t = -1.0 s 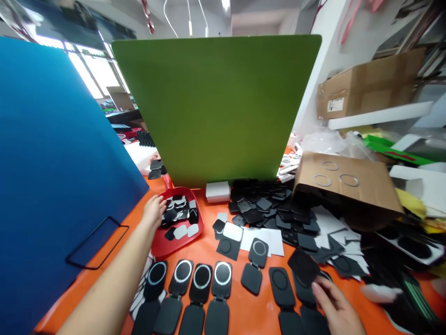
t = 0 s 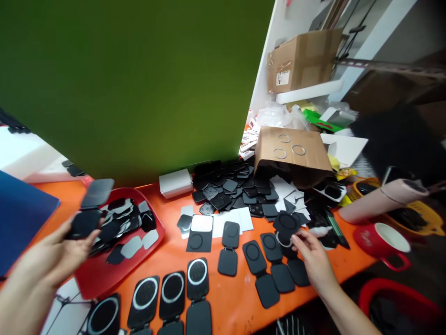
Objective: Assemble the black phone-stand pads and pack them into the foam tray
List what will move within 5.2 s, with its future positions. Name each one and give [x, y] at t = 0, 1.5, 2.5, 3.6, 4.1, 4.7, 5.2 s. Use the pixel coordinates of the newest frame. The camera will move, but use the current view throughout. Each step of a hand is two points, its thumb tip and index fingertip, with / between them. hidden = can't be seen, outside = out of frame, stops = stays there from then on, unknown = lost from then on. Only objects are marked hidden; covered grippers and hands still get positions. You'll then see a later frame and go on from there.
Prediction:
black folding phone stand: [91, 209] [254, 255] [251, 261] [258, 280] [248, 280] [241, 274] [235, 273]
black pad with white underside: [84, 224] [247, 270] [243, 276] [254, 296] [247, 297] [241, 290] [246, 302]
black square pad with embossed ring: [286, 224] [288, 240] stops
left hand: [79, 220]/[93, 209] [237, 267]/[236, 251] [232, 273]/[235, 260] [239, 288]/[238, 266] [237, 295]/[236, 267] [231, 290]/[228, 265] [225, 284]/[226, 262]
right hand: [293, 238]/[294, 235] [298, 243]/[297, 244] [297, 242]/[296, 245] [265, 293]/[256, 276] [253, 296]/[250, 278] [244, 294]/[253, 297] [254, 292]/[256, 297]

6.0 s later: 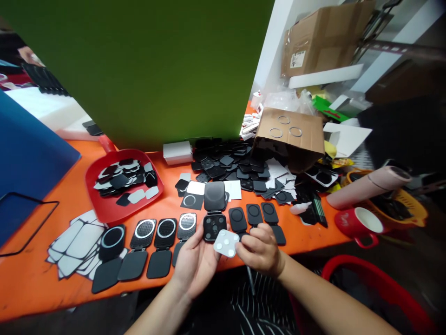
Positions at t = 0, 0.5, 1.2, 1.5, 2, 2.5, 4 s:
black folding phone stand: [215, 212] [206, 206] [205, 224] [209, 221] [218, 219] [226, 226] [224, 226]
small white glue bottle: [300, 208] [300, 208] [300, 208] [300, 208] [301, 207] [264, 216] [254, 223]
left hand: [206, 226]/[217, 214] [198, 221]/[203, 207] [205, 233]/[199, 224] [209, 232]/[205, 221] [221, 235]/[216, 222] [234, 250]/[227, 229] [230, 252]/[227, 227]
right hand: [243, 246]/[233, 251] [240, 256]/[234, 258] [228, 248]/[222, 245] [247, 243]/[240, 238] [319, 208]/[302, 206] [266, 212]/[263, 209] [248, 220]/[245, 218]

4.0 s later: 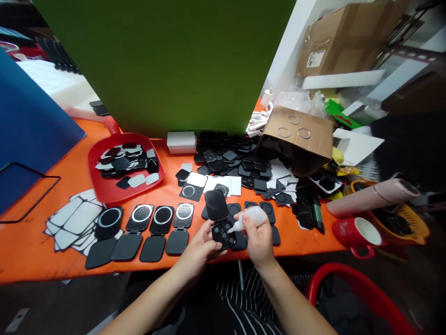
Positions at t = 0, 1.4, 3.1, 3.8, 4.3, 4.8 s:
black folding phone stand: [220, 219] [217, 217] [214, 217] [241, 220] [235, 226] [248, 233]
small white glue bottle: [251, 219] [241, 222] [296, 213] stops
left hand: [224, 245]/[223, 221] [222, 248]/[223, 222] [211, 223]/[212, 216] [123, 229]/[187, 222] [123, 233]/[178, 218] [116, 249]/[160, 262]
right hand: [246, 215]/[243, 213] [235, 221]/[232, 219] [249, 216]/[242, 216] [242, 207]/[237, 206] [242, 211]/[235, 209] [247, 219]/[241, 215]

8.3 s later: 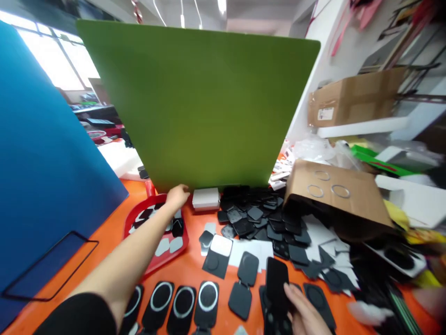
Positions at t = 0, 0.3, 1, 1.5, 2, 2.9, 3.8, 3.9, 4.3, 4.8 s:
black folding phone stand: [278, 302] [279, 330] outside outside outside outside outside outside outside outside
black pad with white underside: [240, 331] [240, 331] outside outside outside outside outside outside [245, 334] [247, 331]
left hand: [193, 190]/[191, 189] [212, 257]/[206, 277] [169, 309]/[198, 309] [193, 323]/[208, 315] [200, 331]/[205, 309] [194, 330]/[200, 306] outside outside outside/[234, 322] outside/[238, 321]
right hand: [286, 288]/[283, 283] [288, 303]/[290, 317] outside outside outside outside outside outside outside outside/[253, 318]

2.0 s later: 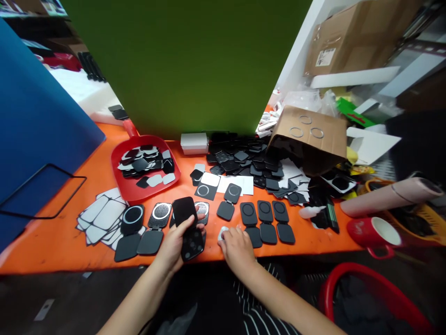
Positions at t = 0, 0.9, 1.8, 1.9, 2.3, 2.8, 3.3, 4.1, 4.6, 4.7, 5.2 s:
black folding phone stand: [188, 228] [186, 228] [208, 229] [209, 229] [210, 229] [213, 231] [212, 230] [215, 227] stops
black pad with white underside: [224, 235] [224, 237] [228, 227] [228, 227] [228, 223] [230, 221] [241, 222] [218, 244] stops
left hand: [196, 218]/[198, 211] [191, 218]/[194, 209] [225, 229]/[220, 223] [225, 229]/[220, 221] [225, 223]/[221, 215] [227, 222]/[224, 213] [210, 213]/[225, 221] [203, 208]/[226, 211] [202, 207]/[225, 212] [203, 207]/[226, 212] [204, 206]/[227, 207]
right hand: [222, 241]/[223, 239] [225, 247]/[229, 231] [231, 227]/[232, 228] [232, 227]/[233, 228] [237, 221]/[232, 228] [240, 221]/[235, 212] [250, 224]/[248, 228] [230, 239]/[233, 248] stops

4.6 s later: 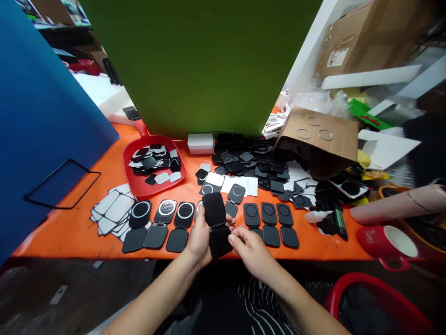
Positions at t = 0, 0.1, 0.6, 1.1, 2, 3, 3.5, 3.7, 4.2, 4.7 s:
black folding phone stand: [217, 224] [217, 224] [218, 225] [220, 223] [221, 224] [228, 218] [228, 216] [227, 215] [228, 212] [228, 209]
black pad with white underside: [220, 242] [220, 242] [221, 242] [221, 241] [223, 240] [229, 235] [229, 233] [228, 231] [228, 226] [227, 223]
left hand: [205, 205]/[228, 211] [206, 205]/[229, 211] [207, 204]/[230, 206] [210, 205]/[233, 209] [211, 205]/[233, 208] [230, 232]/[231, 228] [229, 228]/[228, 229] [228, 226]/[227, 228] [232, 231]/[231, 220] [230, 225]/[230, 219]
right hand: [232, 236]/[235, 246] [232, 237]/[235, 246] [232, 236]/[235, 245] [229, 237]/[235, 243] [229, 235]/[230, 240] [230, 234]/[228, 230] [231, 225]/[229, 230] [231, 222]/[229, 229] [229, 225]/[228, 227] [234, 214]/[227, 225]

